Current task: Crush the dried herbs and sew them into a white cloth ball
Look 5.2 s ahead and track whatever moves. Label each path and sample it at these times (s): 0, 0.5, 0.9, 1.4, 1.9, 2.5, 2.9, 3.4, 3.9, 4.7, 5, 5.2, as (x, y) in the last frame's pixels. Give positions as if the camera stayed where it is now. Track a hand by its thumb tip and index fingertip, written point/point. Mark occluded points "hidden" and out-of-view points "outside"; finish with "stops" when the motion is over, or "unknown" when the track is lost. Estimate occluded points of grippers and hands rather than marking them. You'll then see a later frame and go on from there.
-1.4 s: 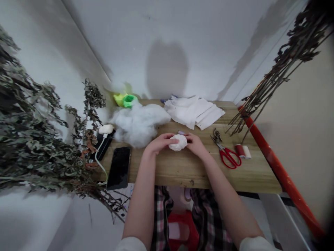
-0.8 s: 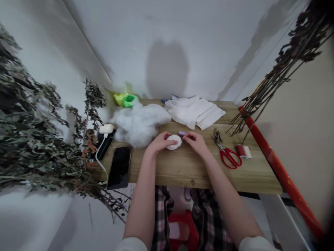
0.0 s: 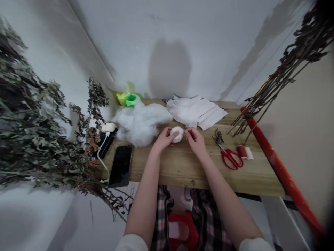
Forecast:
white cloth ball: (177, 134) (178, 133) (180, 136) (179, 133) (178, 129) (178, 129) (180, 131) (181, 136) (179, 142) (176, 140) (176, 136) (176, 133)
left hand: (180, 132)/(175, 131) (178, 128)/(176, 132) (183, 134)/(178, 133) (180, 128)/(174, 133) (176, 122)/(173, 131) (174, 122)/(175, 131) (176, 123)/(177, 132) (180, 128)/(178, 136) (181, 136)/(180, 140) (181, 135)/(175, 138) (179, 130)/(173, 135) (177, 128)/(173, 132)
right hand: (186, 132)/(185, 134) (186, 132)/(185, 133) (187, 130)/(186, 132) (186, 133)/(185, 135) (180, 140)/(178, 141) (179, 142)/(179, 144) (181, 142)/(180, 144) (184, 140)/(183, 142) (185, 139)/(184, 141) (186, 134)/(187, 137) (184, 135)/(185, 138) (183, 136)/(182, 138)

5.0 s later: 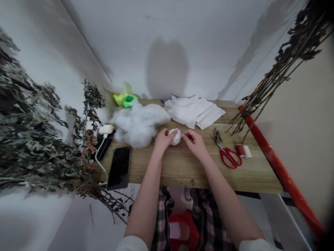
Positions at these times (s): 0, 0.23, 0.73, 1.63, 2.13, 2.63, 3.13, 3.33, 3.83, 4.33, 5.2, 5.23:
white cloth ball: (175, 137) (175, 133) (177, 130) (178, 128) (178, 135) (179, 143) (177, 148) (176, 147) (176, 147) (175, 145) (176, 134) (176, 134)
left hand: (177, 131)/(172, 135) (176, 128)/(171, 132) (176, 125)/(172, 132) (172, 124)/(173, 130) (176, 127)/(172, 135) (180, 137)/(176, 141) (180, 143)/(177, 144) (180, 142)/(176, 143) (181, 142)/(180, 139) (179, 139)/(176, 144) (176, 129)/(170, 134) (175, 128)/(170, 134)
right hand: (182, 135)/(183, 138) (181, 136)/(180, 138) (182, 136)/(180, 138) (179, 139)/(179, 141) (181, 140)/(178, 140) (184, 138)/(182, 140) (184, 137)/(185, 140) (185, 135)/(188, 139) (186, 135)/(188, 138) (189, 134)/(191, 137) (182, 139)/(182, 141) (181, 139)/(182, 141)

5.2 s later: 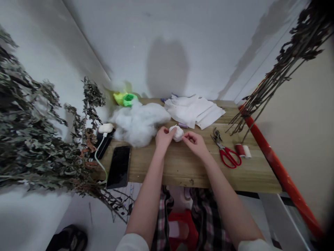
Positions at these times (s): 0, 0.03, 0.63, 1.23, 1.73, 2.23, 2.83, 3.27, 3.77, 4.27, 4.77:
white cloth ball: (176, 133) (176, 133) (177, 130) (179, 131) (178, 138) (177, 141) (177, 136) (176, 129) (180, 127) (180, 129) (181, 131)
left hand: (176, 128)/(170, 134) (175, 128)/(170, 133) (173, 125)/(169, 133) (175, 124)/(170, 132) (179, 131)/(175, 134) (178, 139)/(177, 137) (180, 137)/(171, 133) (177, 128)/(169, 130) (179, 125)/(172, 131) unknown
right hand: (182, 138)/(182, 140) (181, 138)/(182, 141) (177, 142)/(176, 144) (177, 143)/(178, 145) (183, 142)/(181, 144) (185, 138)/(184, 139) (188, 132)/(187, 136) (181, 137)/(179, 140) (178, 139)/(176, 141) stops

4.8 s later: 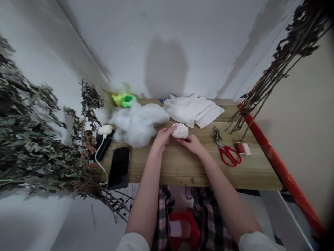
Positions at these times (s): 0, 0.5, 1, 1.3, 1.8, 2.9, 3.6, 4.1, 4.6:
white cloth ball: (180, 131) (179, 139) (181, 147) (180, 147) (178, 146) (175, 131) (177, 127) (179, 129) (182, 137)
left hand: (178, 125)/(174, 132) (179, 134)/(173, 138) (183, 145)/(175, 142) (182, 144)/(175, 142) (181, 143)/(172, 143) (176, 128)/(168, 133) (175, 122)/(169, 131) (178, 122)/(173, 131) (181, 131)/(179, 137)
right hand: (177, 141)/(175, 141) (181, 142)/(178, 142) (181, 140)/(177, 140) (182, 139)/(178, 139) (183, 137)/(182, 140) (183, 134)/(183, 137) (178, 139)/(175, 140) (177, 139)/(176, 141) (182, 140)/(180, 141)

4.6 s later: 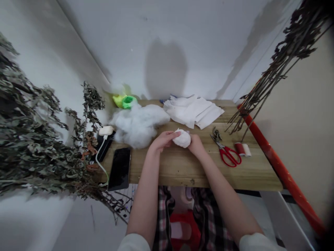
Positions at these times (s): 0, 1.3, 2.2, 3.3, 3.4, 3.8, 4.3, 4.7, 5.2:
white cloth ball: (182, 138) (172, 135) (176, 129) (183, 145) (183, 145) (177, 146) (176, 145) (178, 135) (177, 128)
lilac thread spool: hidden hidden hidden hidden hidden (193, 140) (204, 134) (197, 136) (188, 140)
left hand: (182, 132)/(179, 138) (174, 132)/(170, 134) (174, 124)/(171, 133) (183, 135)/(180, 141) (182, 136)/(181, 141) (180, 140)/(177, 142) (180, 143)/(174, 142) (181, 132)/(174, 133) (176, 123)/(171, 130)
right hand: (182, 141)/(180, 141) (188, 134)/(187, 136) (178, 139)/(176, 143) (184, 140)/(183, 138) (184, 140)/(183, 138) (187, 147)/(187, 141) (201, 130)/(199, 127) (195, 133)/(195, 130) (186, 138)/(188, 136)

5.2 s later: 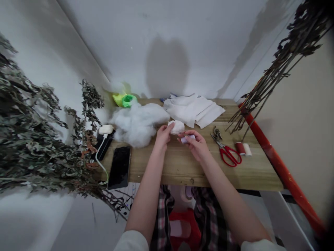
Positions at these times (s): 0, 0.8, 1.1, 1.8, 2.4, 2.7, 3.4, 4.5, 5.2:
white cloth ball: (176, 127) (182, 134) (184, 139) (183, 141) (177, 142) stops
lilac thread spool: (188, 139) (185, 143) (185, 139) (185, 131) (180, 134) stops
left hand: (176, 122)/(170, 129) (180, 127)/(177, 134) (184, 133)/(180, 136) (185, 141)/(180, 135) (163, 147)/(165, 144) (134, 158)/(126, 152) (130, 160)/(115, 155) (131, 159)/(112, 152) (132, 167)/(115, 165)
right hand: (186, 137)/(187, 135) (183, 137)/(183, 136) (185, 134)/(184, 135) (186, 131)/(184, 127) (180, 135)/(177, 131) stops

